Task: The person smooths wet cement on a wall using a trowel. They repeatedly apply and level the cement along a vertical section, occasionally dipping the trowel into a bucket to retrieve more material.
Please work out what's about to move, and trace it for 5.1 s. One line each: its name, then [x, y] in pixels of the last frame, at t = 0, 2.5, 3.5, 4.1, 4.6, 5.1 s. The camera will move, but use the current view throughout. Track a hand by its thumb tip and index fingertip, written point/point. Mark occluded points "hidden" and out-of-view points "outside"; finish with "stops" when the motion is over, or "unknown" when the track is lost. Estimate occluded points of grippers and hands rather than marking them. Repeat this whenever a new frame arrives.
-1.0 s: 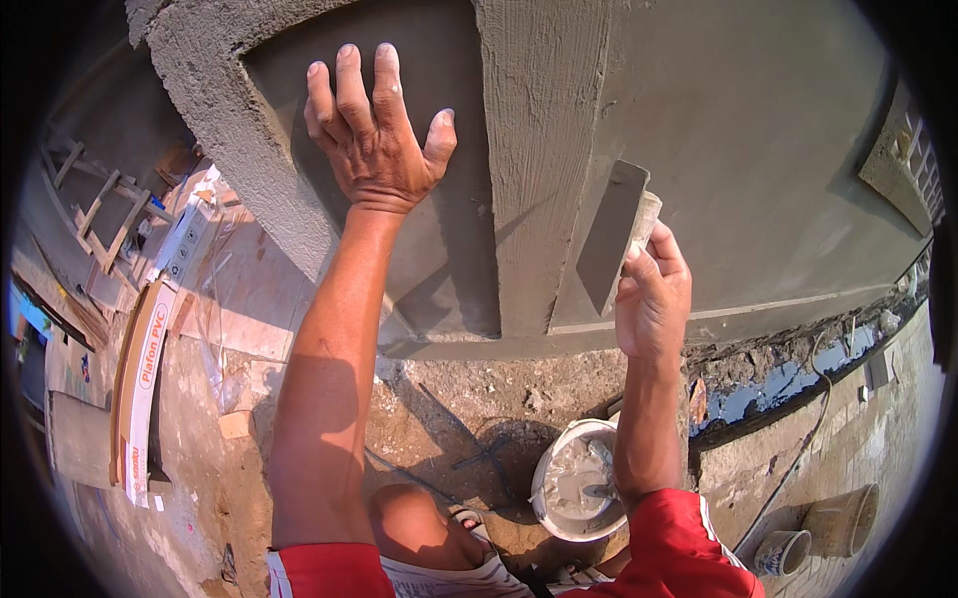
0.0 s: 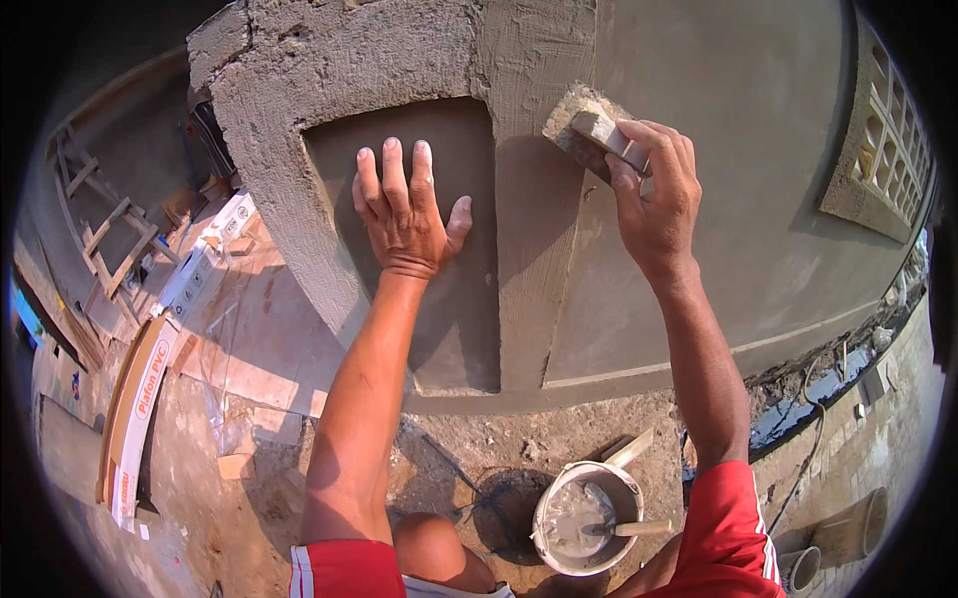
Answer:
small rectangular trowel with wooden block handle: [596, 136] [579, 510] [581, 523] [630, 225] [625, 90] [598, 35]
right hand: [619, 171]/[618, 138] [586, 510]/[583, 505] [596, 523]/[583, 514] [652, 241]/[643, 200] [641, 105]/[635, 72] [579, 69]/[615, 26]

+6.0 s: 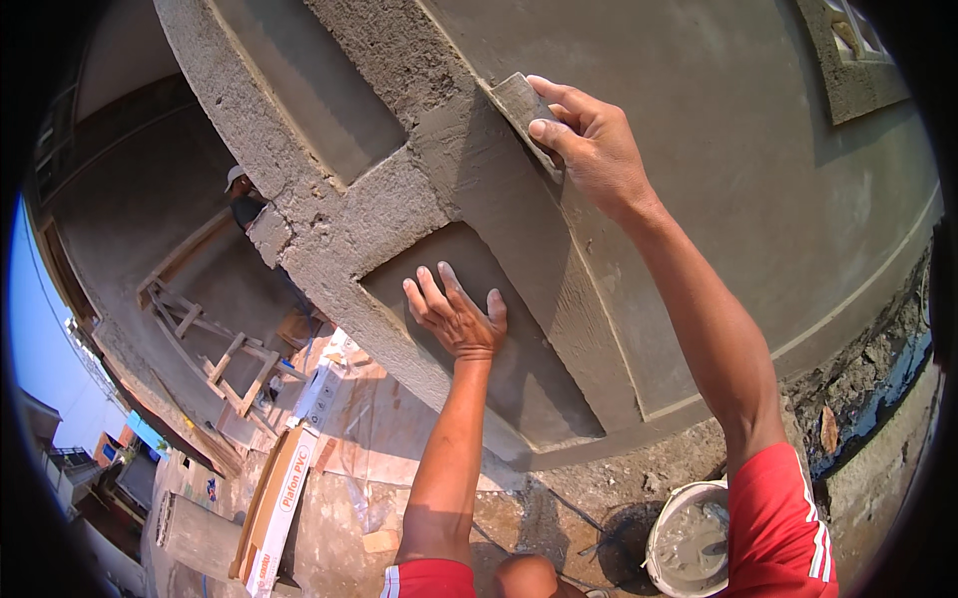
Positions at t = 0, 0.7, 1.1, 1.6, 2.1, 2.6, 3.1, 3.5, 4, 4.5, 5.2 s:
small rectangular trowel with wooden block handle: [527, 120] [558, 123] [488, 119] [587, 208] [520, 107] [601, 275] [580, 233] [546, 291] [478, 148] [603, 380] [587, 228]
right hand: [537, 123]/[533, 84] [578, 134]/[564, 93] [531, 102]/[482, 91] [598, 220]/[579, 177] [528, 110]/[523, 72] [615, 285]/[607, 246] [591, 265]/[597, 230] [572, 306]/[560, 284] [511, 147]/[485, 138] [621, 387]/[600, 377] [596, 234]/[590, 195]

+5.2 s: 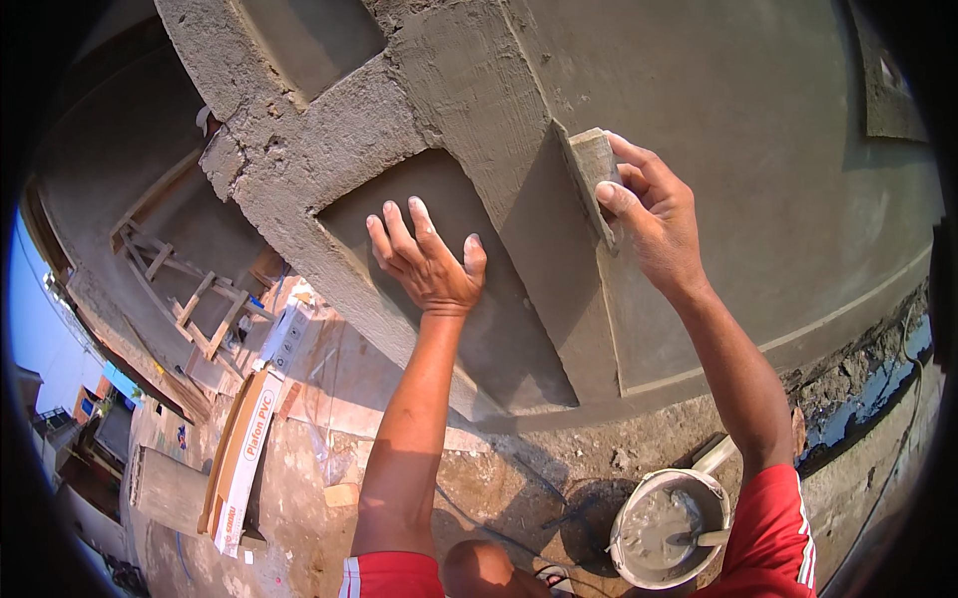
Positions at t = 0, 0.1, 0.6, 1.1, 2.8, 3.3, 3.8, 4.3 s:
small rectangular trowel with wooden block handle: [593, 176] [602, 222] [648, 298] [573, 259] [551, 35] [623, 279] [632, 275] [588, 306]
right hand: [603, 185]/[600, 139] [610, 230]/[609, 186] [646, 313]/[651, 276] [594, 289]/[576, 266] [555, 15]/outside [627, 288]/[632, 249] [651, 292]/[646, 261] [610, 329]/[579, 316]

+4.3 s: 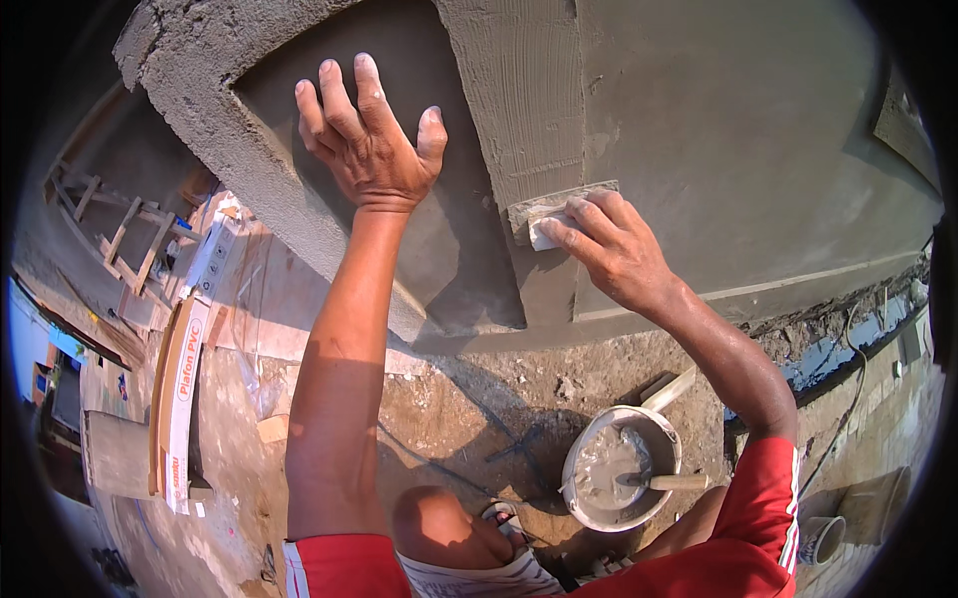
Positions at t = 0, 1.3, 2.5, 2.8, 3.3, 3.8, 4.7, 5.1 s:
small rectangular trowel with wooden block handle: [558, 215] [603, 291] [556, 266] [549, 253] [551, 288] [615, 307] [599, 214] [613, 295]
right hand: [580, 245]/[548, 225] [605, 288]/[610, 261] [569, 289]/[551, 277] [567, 279]/[546, 263] [558, 311]/[543, 297] [617, 319]/[619, 290] [602, 222]/[610, 182] [609, 305]/[617, 279]

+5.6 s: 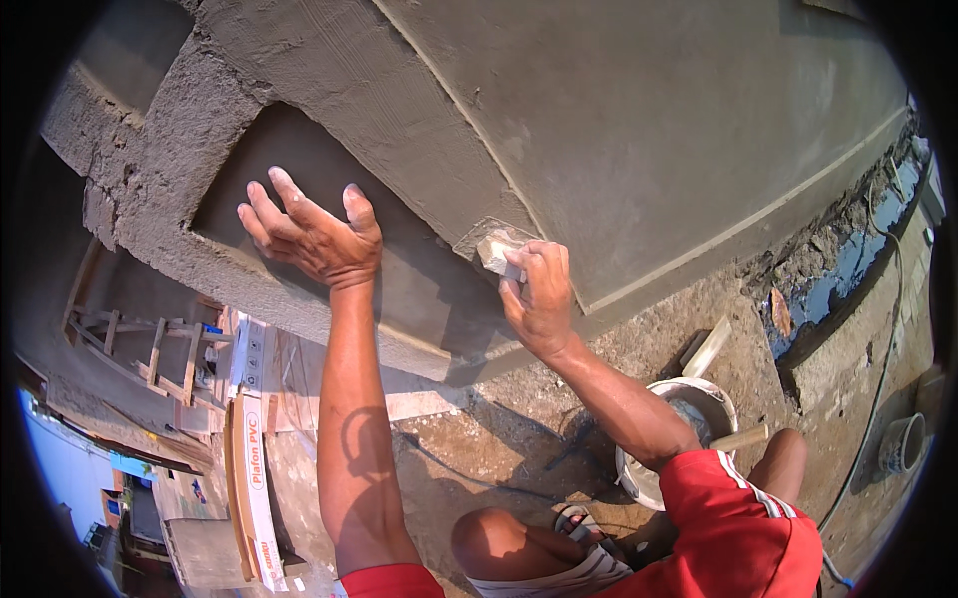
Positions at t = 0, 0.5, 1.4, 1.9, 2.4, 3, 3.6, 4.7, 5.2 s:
small rectangular trowel with wooden block handle: [500, 253] [477, 130] [332, 19] [532, 271] outside [546, 202] outside [558, 154] [510, 103]
right hand: [513, 281]/[512, 258] [528, 154]/[489, 131] outside [565, 270]/[539, 244] outside [558, 197]/[549, 151] outside [571, 159]/[556, 117] [527, 101]/[515, 63]

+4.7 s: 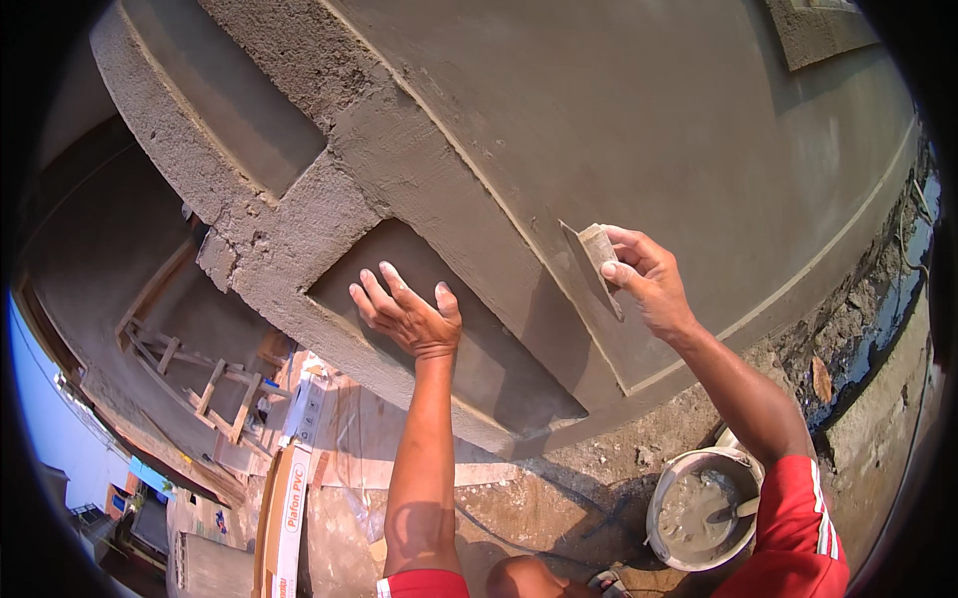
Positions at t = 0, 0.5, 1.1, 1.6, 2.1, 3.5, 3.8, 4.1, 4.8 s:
small rectangular trowel with wooden block handle: [596, 263] [560, 227] [610, 334] [533, 230] [592, 230] [612, 272] [588, 245] [558, 275] [542, 313]
right hand: [605, 267]/[595, 233] [571, 225]/[563, 192] [614, 329]/[608, 301] [546, 239]/[536, 205] [609, 243]/[600, 203] [619, 282]/[608, 249] [597, 260]/[593, 233] [571, 305]/[579, 279] [558, 333]/[558, 301]

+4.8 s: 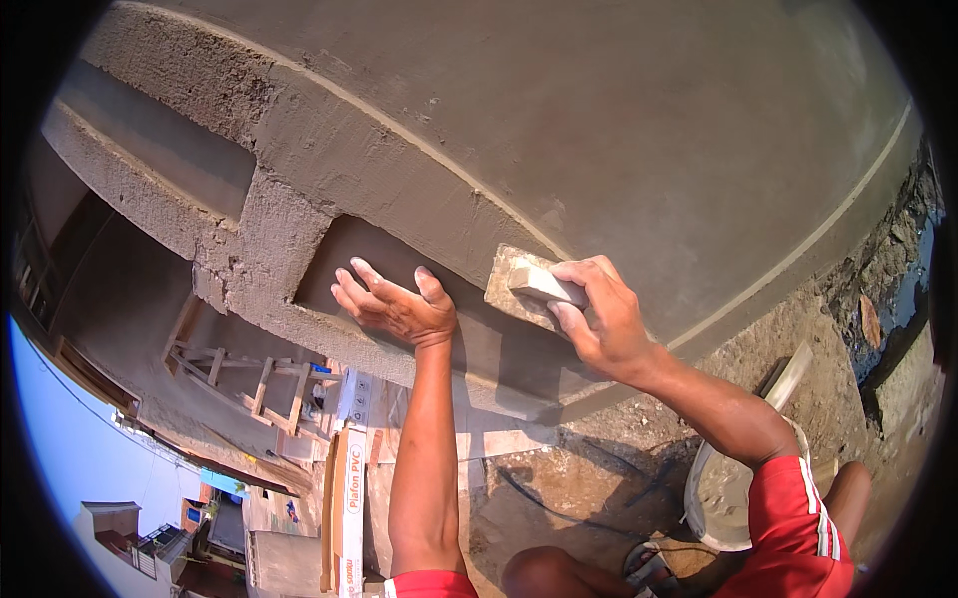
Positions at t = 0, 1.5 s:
small rectangular trowel with wooden block handle: [534, 287] [488, 217]
left hand: [417, 271]/[352, 262] [439, 256]/[372, 248]
right hand: [557, 307]/[550, 271] [534, 213]/[480, 220]

